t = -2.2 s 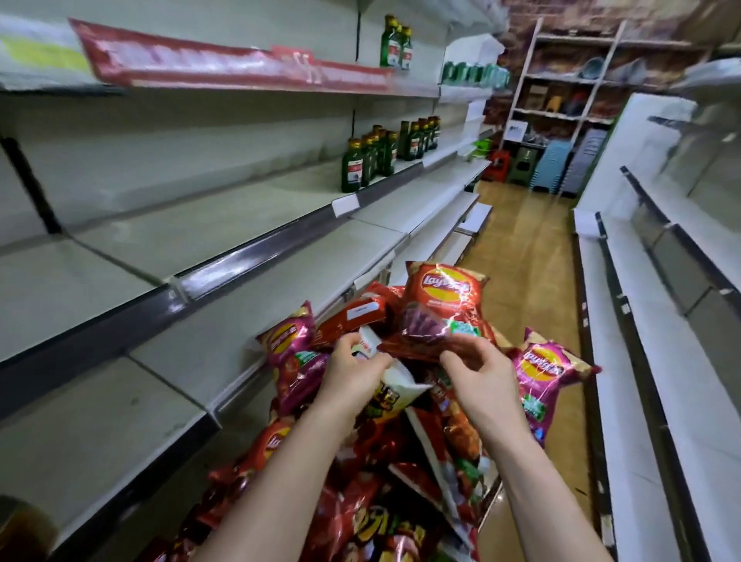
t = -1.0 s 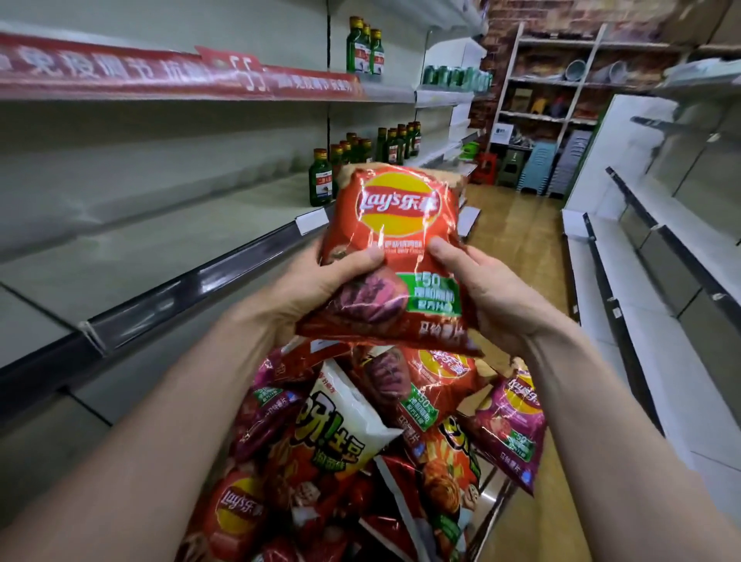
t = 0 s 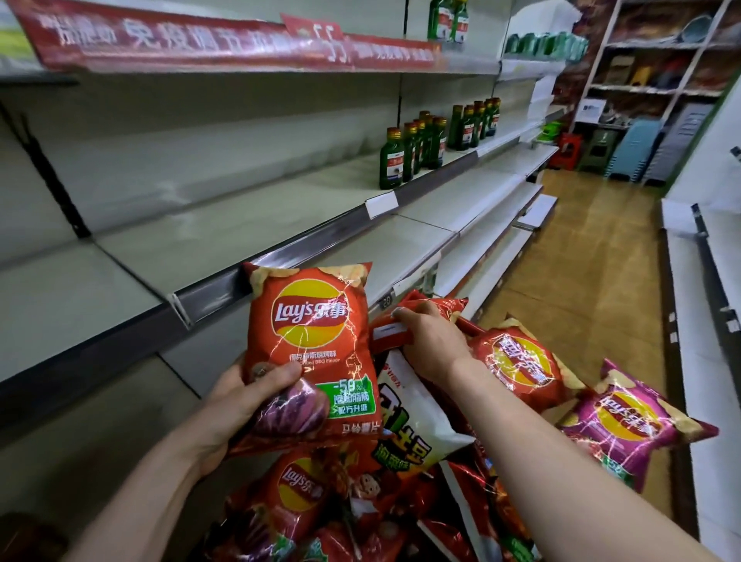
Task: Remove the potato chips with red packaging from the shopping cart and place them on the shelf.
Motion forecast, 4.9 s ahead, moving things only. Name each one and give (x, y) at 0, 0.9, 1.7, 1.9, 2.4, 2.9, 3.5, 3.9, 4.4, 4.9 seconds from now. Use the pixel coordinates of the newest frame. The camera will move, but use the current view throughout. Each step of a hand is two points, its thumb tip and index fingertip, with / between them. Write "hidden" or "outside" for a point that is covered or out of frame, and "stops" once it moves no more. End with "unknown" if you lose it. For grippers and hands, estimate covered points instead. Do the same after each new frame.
red Lay's chip bag: (309, 351) (354, 315) outside hidden hidden hidden hidden hidden hidden hidden
red Lay's chip bag: (417, 319) (448, 417) outside hidden hidden hidden hidden hidden hidden hidden
left hand: (303, 392)/(305, 348) (300, 393)/(369, 351) outside unknown
right hand: (404, 335)/(391, 309) (462, 257)/(442, 279) outside unknown

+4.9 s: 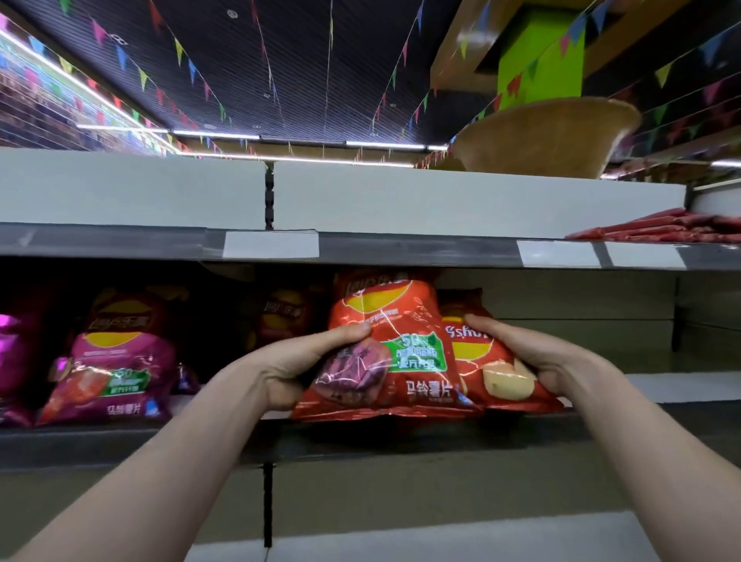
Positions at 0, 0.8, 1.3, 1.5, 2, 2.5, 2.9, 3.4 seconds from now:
red Lay's chip bag: (384, 348) (417, 317) (396, 321) (391, 323) (390, 321) (393, 319) (409, 312) (409, 312)
red Lay's chip bag: (486, 359) (499, 343) (499, 343) (499, 343) (499, 343) (499, 343) (499, 343) (522, 335)
left hand: (374, 338)/(378, 358) (406, 318)/(398, 324) (384, 332)/(382, 337) (391, 330)/(373, 324) (376, 304)/(345, 302) (376, 313)/(357, 289) (454, 324)/(443, 306) (505, 338)/(482, 349)
right hand: (458, 321)/(460, 352) (438, 288)/(446, 282) (400, 283)/(391, 304) (392, 304)/(388, 316) (385, 305)/(388, 311) (384, 312)/(400, 285) (466, 290)/(463, 288) (505, 312)/(511, 320)

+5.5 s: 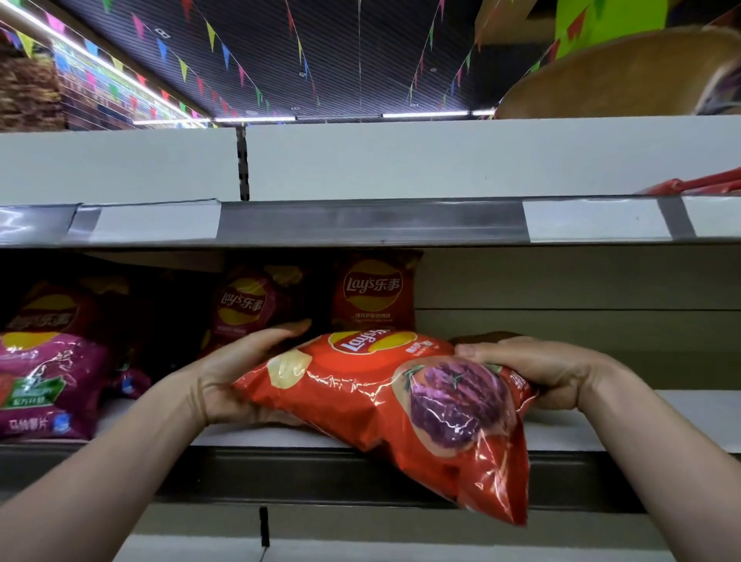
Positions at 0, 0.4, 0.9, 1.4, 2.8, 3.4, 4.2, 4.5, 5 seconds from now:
red Lay's chip bag: (399, 400) (398, 348) (377, 328) (376, 334) (374, 333) (374, 333) hidden hidden hidden
pink Lay's tomato chip bag: (247, 307) (247, 307) (247, 307) (247, 307) (249, 323) (218, 337) hidden hidden hidden
left hand: (311, 358)/(336, 370) (290, 285)/(322, 315) (359, 272)/(335, 261) (368, 283)/(335, 279) (260, 348)/(262, 354) (126, 365)/(91, 350) unknown
right hand: (463, 370)/(436, 382) (458, 342)/(446, 347) (398, 266)/(394, 289) (385, 273)/(401, 283) (267, 355)/(295, 285) (124, 383)/(134, 345) unknown

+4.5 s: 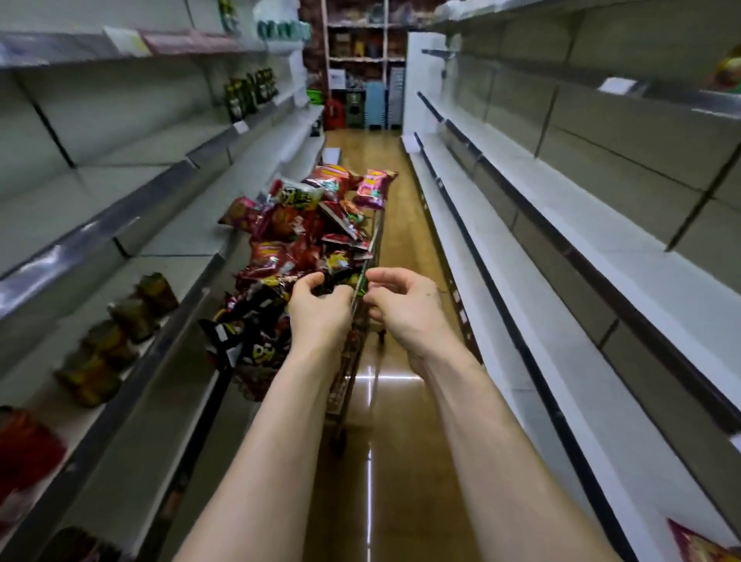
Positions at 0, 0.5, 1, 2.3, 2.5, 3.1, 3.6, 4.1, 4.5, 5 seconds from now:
pink Lay's tomato chip bag: (245, 217) (245, 217) (245, 217) (242, 213) (236, 203) (269, 167) (303, 167) (328, 169) (304, 162) (293, 171)
left hand: (350, 284)/(324, 271) (309, 244)/(291, 239) (301, 212)/(288, 210) (247, 213)/(249, 218) (239, 192)/(246, 203) (269, 151)/(278, 167) (303, 151)/(306, 160) (330, 150)/(324, 158) (305, 151)/(300, 156) (294, 155)/(288, 164)
right hand: (368, 294)/(360, 277) (335, 239)/(328, 227) (322, 206)/(316, 195) (252, 210)/(254, 193) (242, 198)/(247, 194) (268, 152)/(281, 177) (303, 139)/(319, 158) (332, 140)/(333, 160) (336, 169)/(345, 183) (329, 179)/(340, 187)

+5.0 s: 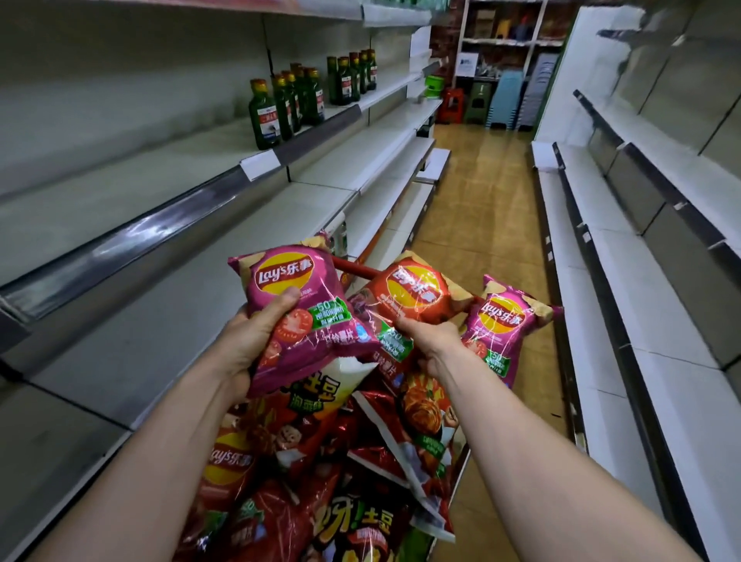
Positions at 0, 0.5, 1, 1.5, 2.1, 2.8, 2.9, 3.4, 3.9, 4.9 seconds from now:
red Lay's chip bag: (408, 307) (400, 246) (381, 262) (505, 330) hidden hidden hidden hidden hidden hidden
pink Lay's tomato chip bag: (301, 315) (289, 293) (263, 243) (265, 276) hidden hidden hidden hidden hidden hidden
left hand: (304, 290)/(298, 292) (288, 270)/(297, 287) (247, 213)/(286, 245) (241, 216)/(329, 272) unknown
right hand: (393, 319)/(415, 326) (403, 270)/(427, 257) (378, 281)/(406, 272) (481, 412)/(575, 347) unknown

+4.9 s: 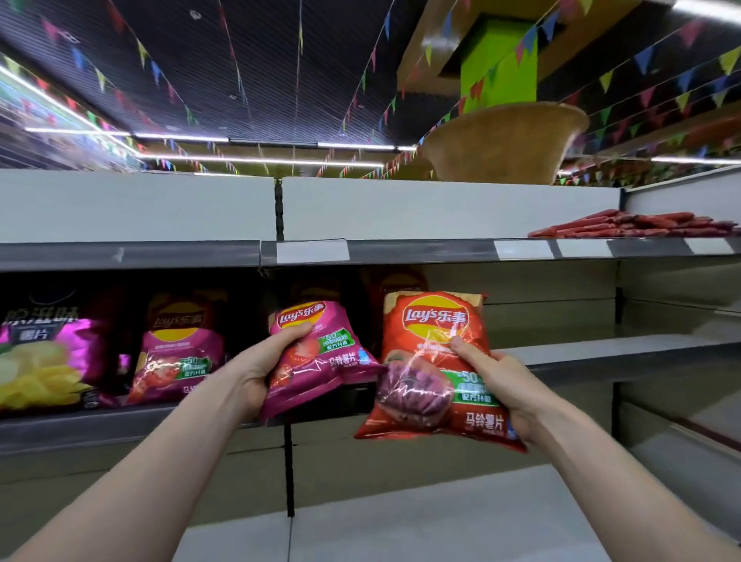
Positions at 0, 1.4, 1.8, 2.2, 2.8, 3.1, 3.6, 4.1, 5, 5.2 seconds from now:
red Lay's chip bag: (438, 369) (412, 321) (413, 324) (411, 324) (405, 322) (416, 323) stops
pink Lay's tomato chip bag: (316, 357) (323, 336) (323, 336) (323, 336) (323, 336) (325, 340) (289, 350) (310, 334) (314, 337) (315, 335)
left hand: (321, 330)/(316, 351) (424, 313)/(384, 308) (425, 326)/(386, 308) (411, 311)/(389, 306) (395, 324)/(375, 291) (320, 326)/(287, 293) (301, 328)/(282, 340) (318, 320)/(314, 341) (299, 306)/(297, 326) (301, 311)/(313, 336)
right hand: (443, 347)/(453, 359) (423, 298)/(429, 312) (427, 306)/(430, 319) (420, 301)/(422, 305) (427, 307)/(419, 290) (358, 308)/(350, 283) (301, 318)/(309, 341) (323, 318)/(332, 329) (332, 318)/(338, 321) (330, 311)/(345, 304)

